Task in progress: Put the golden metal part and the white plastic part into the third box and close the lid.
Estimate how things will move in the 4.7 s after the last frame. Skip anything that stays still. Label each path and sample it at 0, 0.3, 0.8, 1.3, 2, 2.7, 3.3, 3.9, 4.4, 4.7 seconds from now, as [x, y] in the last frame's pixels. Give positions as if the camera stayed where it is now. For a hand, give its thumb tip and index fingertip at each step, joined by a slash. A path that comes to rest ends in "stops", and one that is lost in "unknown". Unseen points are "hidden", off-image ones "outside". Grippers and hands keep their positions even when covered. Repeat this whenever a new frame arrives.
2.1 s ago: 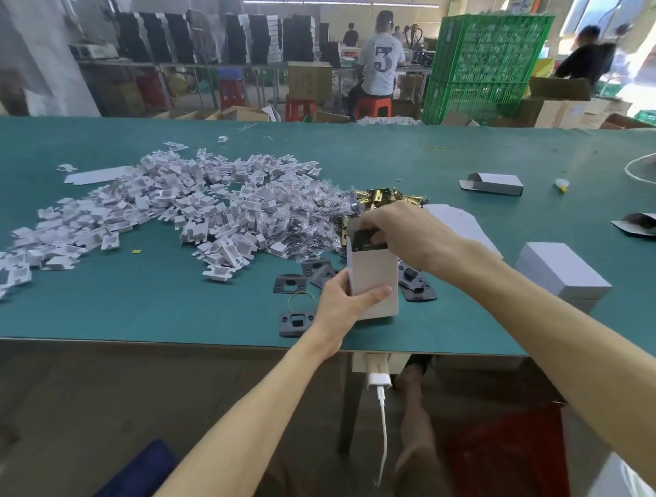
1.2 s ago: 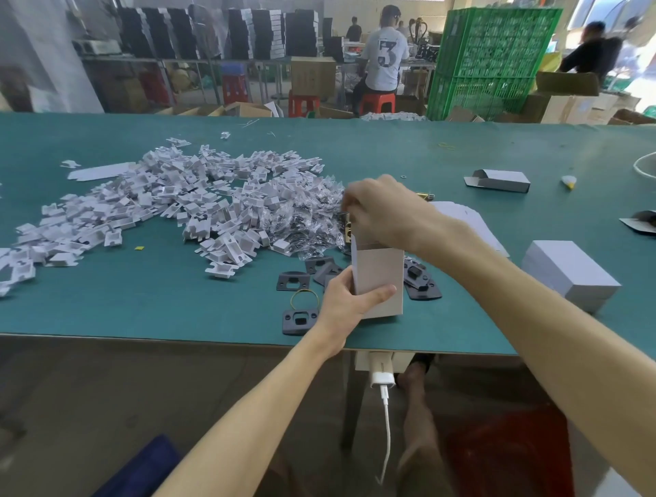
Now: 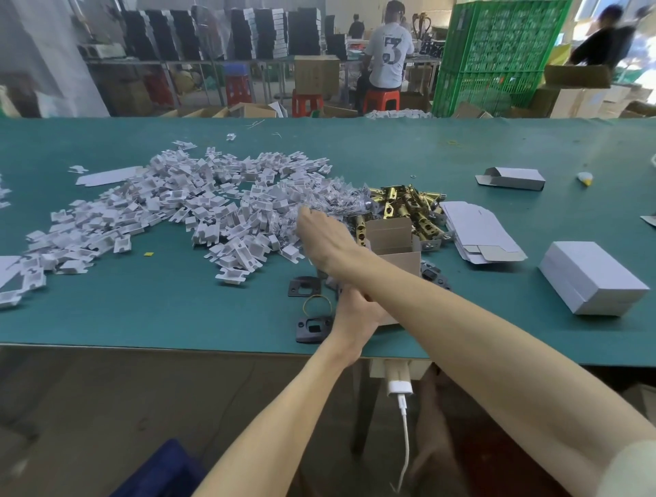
white cardboard box: [398, 268] [389, 281] [385, 280] [385, 280] [397, 301] [394, 309] [397, 310] [382, 299] [402, 298] [403, 300]
left hand: [390, 299]/[383, 285] [406, 291]/[389, 275] [402, 290]/[386, 272] [401, 286]/[384, 270] [387, 275]/[377, 254] [383, 279]/[385, 270] [389, 280]/[391, 272] [362, 270]/[366, 259] [385, 276]/[369, 244] [384, 277]/[387, 265]
right hand: [322, 232]/[307, 224] [338, 179]/[335, 174] [383, 240]/[379, 242] [398, 240]/[395, 221] [417, 269]/[416, 258] [402, 279]/[397, 272] [405, 277]/[399, 275] [394, 284]/[397, 260] [413, 277]/[404, 265] [414, 277]/[404, 267]

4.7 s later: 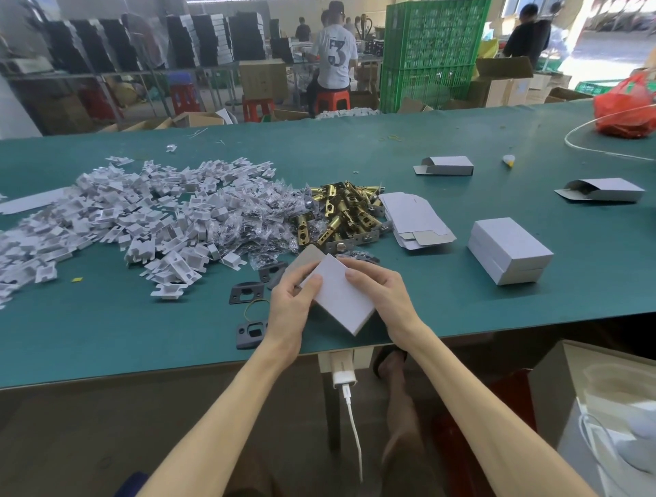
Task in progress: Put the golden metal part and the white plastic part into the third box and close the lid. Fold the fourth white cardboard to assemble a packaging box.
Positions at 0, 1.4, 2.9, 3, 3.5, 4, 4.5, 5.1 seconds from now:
white cardboard box: [340, 293] [356, 291] [351, 296] [351, 296] [352, 298] [334, 286] [413, 235] [510, 220]
left hand: [320, 273]/[323, 261] [325, 271]/[328, 271] [317, 267]/[327, 261] [326, 274]/[327, 260] [332, 278]/[338, 271] [311, 273]/[325, 273] [313, 271]/[327, 271] [320, 282]/[335, 278]
right hand: [347, 270]/[338, 261] [369, 262]/[370, 264] [361, 265]/[356, 273] [362, 264]/[357, 272] [361, 259]/[360, 264] [318, 270]/[346, 245] [392, 249]/[415, 222] [492, 245]/[514, 206]

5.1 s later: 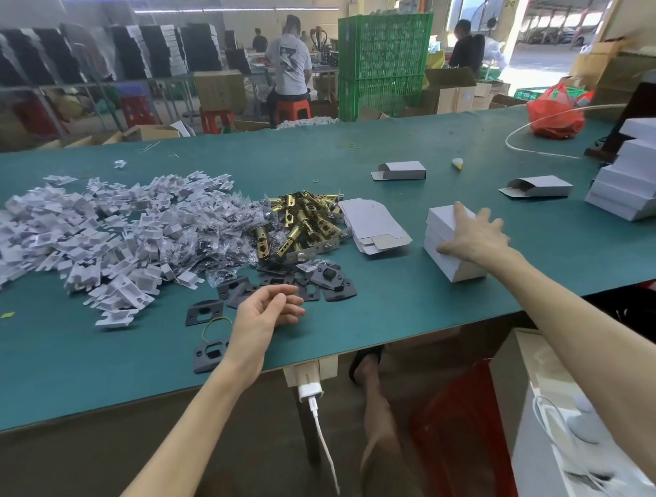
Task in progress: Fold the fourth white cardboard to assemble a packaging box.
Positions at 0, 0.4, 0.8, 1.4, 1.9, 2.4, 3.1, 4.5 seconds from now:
white cardboard box: [451, 224] [465, 227] stops
white foldable cardboard box: [374, 224] [374, 224] [371, 224] [280, 275] [286, 277] [283, 274] [297, 277] [303, 280]
left hand: [279, 297]/[293, 292] [282, 300]/[295, 296] [282, 299]/[295, 295] [284, 252]/[303, 261] [317, 287]/[316, 266] [314, 274]/[307, 259] [328, 295]/[322, 263] [330, 306]/[322, 265]
right hand: [442, 247]/[458, 210] [413, 243]/[407, 203] [409, 251]/[394, 252] [342, 291]/[323, 280] [345, 298]/[334, 282] [330, 305]/[332, 267] [343, 288]/[342, 268] [346, 290]/[343, 265]

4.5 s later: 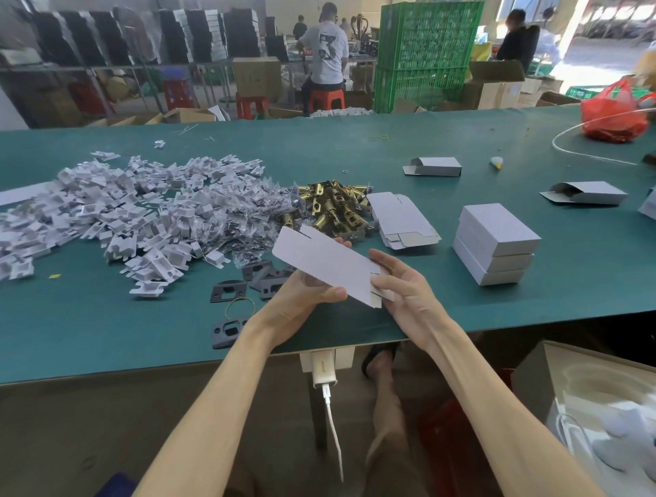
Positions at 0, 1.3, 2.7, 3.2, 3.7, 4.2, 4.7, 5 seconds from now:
white foldable cardboard box: [330, 265] [327, 260] [341, 282] [344, 286] [346, 292] stops
left hand: [353, 295]/[347, 254] [336, 266]/[337, 253] [326, 260]/[329, 242] [335, 265]/[329, 247] [334, 266]/[326, 242] [341, 270]/[330, 242] stops
right hand: [369, 281]/[368, 256] [359, 274]/[362, 263] [349, 261]/[354, 237] [351, 266]/[359, 242] [351, 272]/[353, 251] [349, 274]/[348, 253] [354, 275]/[350, 256] [353, 277]/[356, 259]

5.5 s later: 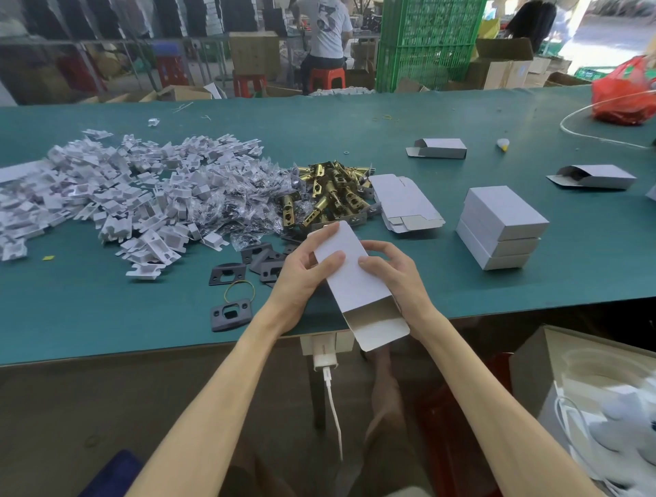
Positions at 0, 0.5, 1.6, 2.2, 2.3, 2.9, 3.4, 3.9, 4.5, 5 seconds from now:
white foldable cardboard box: [354, 279] [356, 282] [349, 236] [354, 251] [354, 251] [359, 251] [358, 250] [360, 249] [361, 250] [356, 253]
left hand: [344, 254]/[339, 227] [344, 254]/[345, 238] [321, 247]/[317, 222] [322, 247]/[328, 234] [321, 247]/[325, 236] [314, 242]/[330, 236] [315, 241]/[323, 228] [316, 239]/[318, 225] [318, 238]/[323, 222] [308, 240]/[327, 240]
right hand: [360, 257]/[357, 245] [360, 255]/[359, 241] [391, 233]/[396, 233] [384, 238]/[369, 248] [378, 243]/[370, 246] [370, 250]/[375, 236] [369, 251]/[374, 236] [371, 251]/[374, 236] [372, 251]/[377, 238] [365, 256]/[369, 243]

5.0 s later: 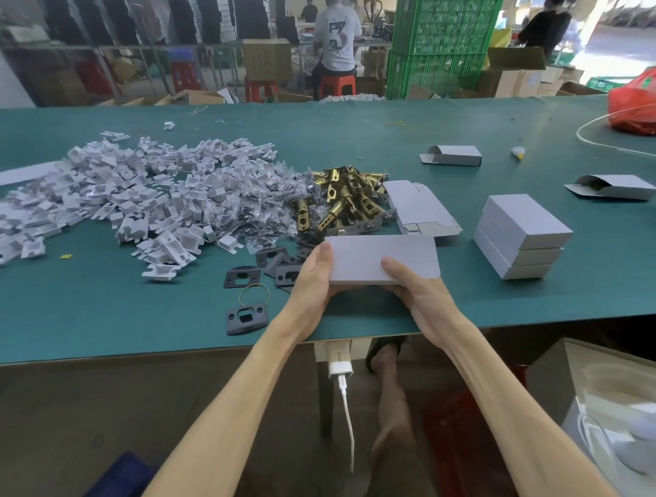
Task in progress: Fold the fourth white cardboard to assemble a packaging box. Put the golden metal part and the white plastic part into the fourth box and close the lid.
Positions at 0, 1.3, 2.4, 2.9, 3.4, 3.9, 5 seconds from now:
white foldable cardboard box: [373, 259] [373, 250] [332, 241] [295, 233] [318, 236] [329, 245] [343, 252]
left hand: [325, 244]/[343, 245] [336, 249]/[353, 249] [352, 249]/[352, 248] [302, 228]/[323, 233] [337, 240]/[336, 241] [358, 261]/[351, 245] [355, 265]/[345, 248]
right hand: [384, 262]/[386, 249] [364, 271]/[382, 235] [370, 250]/[369, 240] [336, 235]/[328, 218] [340, 231]/[345, 229] [374, 233]/[386, 243] [376, 241]/[377, 245]

